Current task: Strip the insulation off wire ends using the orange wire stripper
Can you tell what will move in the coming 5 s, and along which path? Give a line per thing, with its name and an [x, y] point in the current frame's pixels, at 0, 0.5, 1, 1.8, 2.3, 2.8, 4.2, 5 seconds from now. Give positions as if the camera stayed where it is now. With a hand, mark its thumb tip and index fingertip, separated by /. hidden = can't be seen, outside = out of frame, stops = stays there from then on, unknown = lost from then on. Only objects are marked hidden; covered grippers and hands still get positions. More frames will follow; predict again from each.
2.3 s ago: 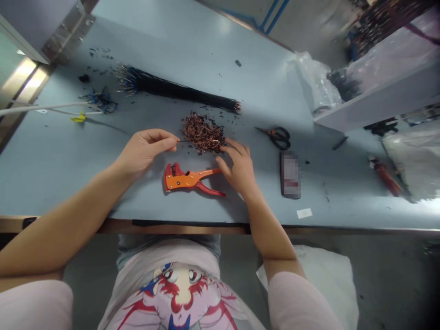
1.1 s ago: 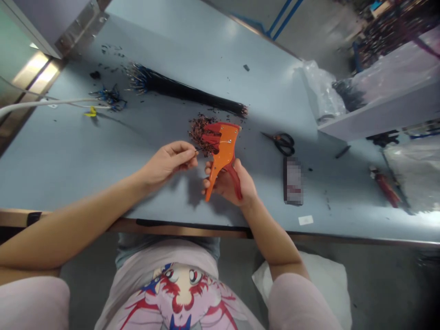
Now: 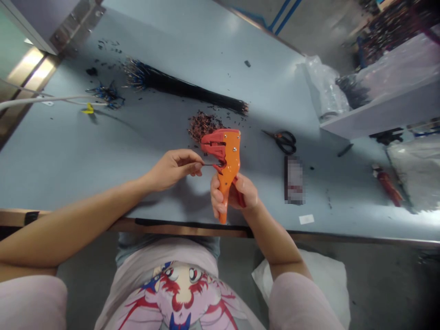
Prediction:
orange and red wire stripper: [229, 166] [230, 166] [229, 166] [233, 161] [238, 148] [238, 150] [224, 164] [227, 159]
thin black wire: [208, 165] [208, 165] [208, 166] [209, 164] [181, 138] [180, 118] [190, 138] [184, 131]
left hand: [206, 167]/[203, 166] [206, 167]/[203, 167] [206, 168]/[203, 167] [205, 168]/[203, 167] [177, 140]/[176, 139] [174, 129]/[173, 129] [183, 140]/[184, 141] [176, 135]/[178, 136]
right hand: [238, 181]/[216, 186] [236, 181]/[217, 188] [233, 181]/[217, 187] [232, 172]/[225, 184] [247, 150]/[225, 157] [240, 158]/[221, 160] [219, 178]/[212, 180] [233, 171]/[213, 171]

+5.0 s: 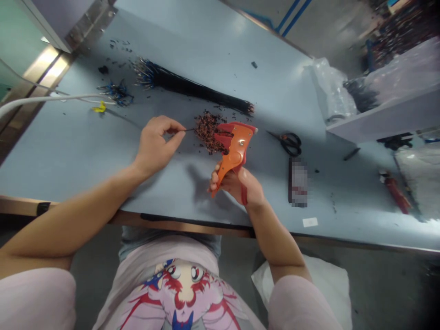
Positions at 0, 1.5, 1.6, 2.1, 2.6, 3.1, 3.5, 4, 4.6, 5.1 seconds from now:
orange and red wire stripper: [234, 158] [232, 162] [233, 161] [229, 161] [229, 152] [194, 186] stops
thin black wire: [190, 129] [198, 140] [198, 141] [193, 135] [167, 97] [194, 138] [210, 162] [208, 162] [190, 144] [190, 129]
left hand: [183, 133]/[184, 134] [191, 141]/[192, 143] [191, 142]/[192, 144] [186, 135]/[187, 138] [163, 108]/[161, 111] [189, 139]/[188, 141] [199, 163]/[201, 164] [196, 155]/[194, 158] [183, 146]/[181, 147] [181, 133]/[182, 134]
right hand: [238, 169]/[218, 170] [228, 172]/[221, 179] [228, 170]/[224, 181] [246, 174]/[215, 173] [225, 170]/[220, 159] [201, 190]/[204, 174] [227, 169]/[221, 160] [233, 171]/[230, 174] [235, 163]/[233, 146] [206, 198]/[209, 168]

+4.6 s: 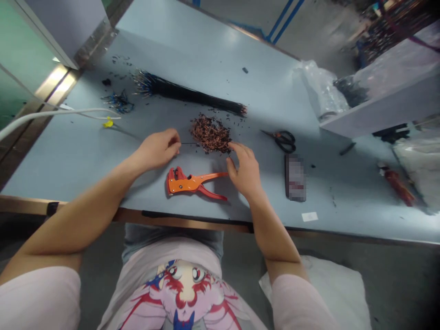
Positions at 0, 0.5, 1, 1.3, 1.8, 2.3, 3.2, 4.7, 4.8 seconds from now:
orange and red wire stripper: [192, 184] [193, 184] [216, 153] [226, 150] [223, 160] [225, 160] [224, 161] [248, 146] [238, 150]
thin black wire: [187, 144] [185, 130] [178, 114] [191, 136] [196, 143] [196, 141] [195, 142] [183, 123] [178, 116]
left hand: [180, 146]/[178, 148] [178, 134]/[179, 134] [172, 124]/[172, 122] [189, 138]/[186, 138] [191, 146]/[192, 144] [189, 144]/[192, 144] [187, 147]/[191, 147] [173, 129]/[176, 128] [171, 126]/[172, 125]
right hand: [230, 160]/[227, 144] [204, 194]/[206, 166] [221, 172]/[216, 163] [232, 160]/[215, 156] [227, 172]/[208, 172] [225, 173]/[210, 175] [221, 174]/[211, 176] [257, 153]/[224, 154] [239, 160]/[220, 155]

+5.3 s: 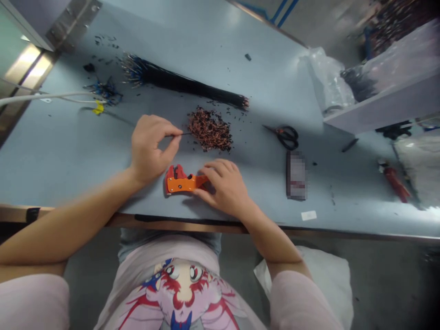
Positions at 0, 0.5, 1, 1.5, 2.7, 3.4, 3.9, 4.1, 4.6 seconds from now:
orange and red wire stripper: [192, 183] [194, 184] [194, 184] [194, 184] [194, 184] [194, 184] [195, 181] [213, 168] [218, 158]
thin black wire: [186, 134] [207, 163] [204, 167] [179, 127] [204, 167] [180, 131] [175, 112] [168, 104] [188, 132]
left hand: [180, 138]/[181, 138] [195, 165]/[199, 165] [191, 169]/[196, 167] [175, 140]/[177, 136] [199, 169]/[198, 167] [176, 133]/[177, 134] [173, 127]/[170, 127] [167, 121]/[166, 120] [179, 136]/[183, 136]
right hand: [194, 189]/[200, 172] [216, 167]/[211, 166] [213, 172]/[212, 169] [237, 164]/[236, 164] [209, 173]/[206, 172] [209, 179]/[212, 161] [202, 189]/[204, 175] [218, 182]/[214, 168] [220, 164]/[206, 167]

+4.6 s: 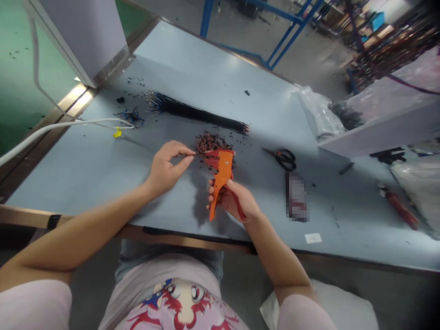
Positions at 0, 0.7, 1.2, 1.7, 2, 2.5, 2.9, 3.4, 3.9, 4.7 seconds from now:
orange and red wire stripper: [223, 176] [223, 183] [225, 183] [223, 187] [224, 186] [225, 186] [225, 181] [234, 171] [233, 171] [223, 179]
thin black wire: [199, 153] [204, 162] [208, 177] [212, 184] [213, 186] [211, 187] [210, 179] [194, 160] [201, 162] [199, 161]
left hand: [191, 156]/[194, 156] [197, 164]/[200, 164] [206, 178]/[209, 177] [209, 185]/[215, 186] [210, 185]/[214, 187] [210, 186]/[213, 186] [207, 180]/[209, 179] [191, 166]/[192, 167] [199, 165]/[200, 165] [197, 161]/[194, 159]
right hand: [225, 181]/[212, 184] [225, 196]/[210, 192] [227, 198]/[210, 194] [225, 198]/[210, 200] [224, 196]/[213, 202] [221, 198]/[215, 204] [225, 185]/[220, 198] [241, 170]/[226, 173] [238, 171]/[224, 173] [227, 190]/[213, 188]

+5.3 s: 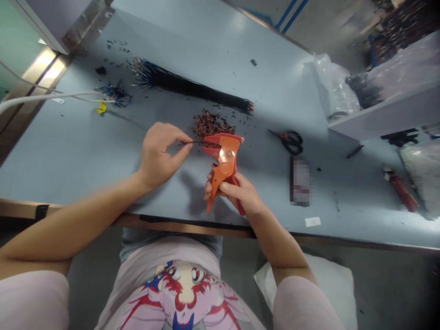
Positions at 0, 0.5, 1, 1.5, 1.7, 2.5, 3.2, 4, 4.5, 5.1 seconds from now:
orange and red wire stripper: [225, 168] [225, 169] [227, 169] [230, 170] [229, 167] [227, 166] [229, 168] [228, 166] [214, 172] [200, 184]
thin black wire: [197, 142] [199, 146] [199, 146] [199, 147] [199, 145] [200, 144] [201, 146] [199, 144] [180, 115] [213, 166]
left hand: [192, 144]/[191, 146] [195, 149]/[193, 150] [195, 149]/[193, 150] [195, 148]/[194, 149] [194, 146]/[193, 147] [195, 145]/[194, 147] [197, 147]/[195, 149] [193, 144]/[192, 146] [177, 124]/[175, 120] [205, 166]/[206, 166]
right hand: [221, 185]/[211, 178] [219, 186]/[209, 181] [220, 182]/[213, 183] [219, 182]/[221, 192] [226, 180]/[218, 185] [229, 181]/[213, 178] [223, 183]/[215, 184] [229, 176]/[216, 177] [209, 185]/[215, 165] [221, 171]/[218, 163]

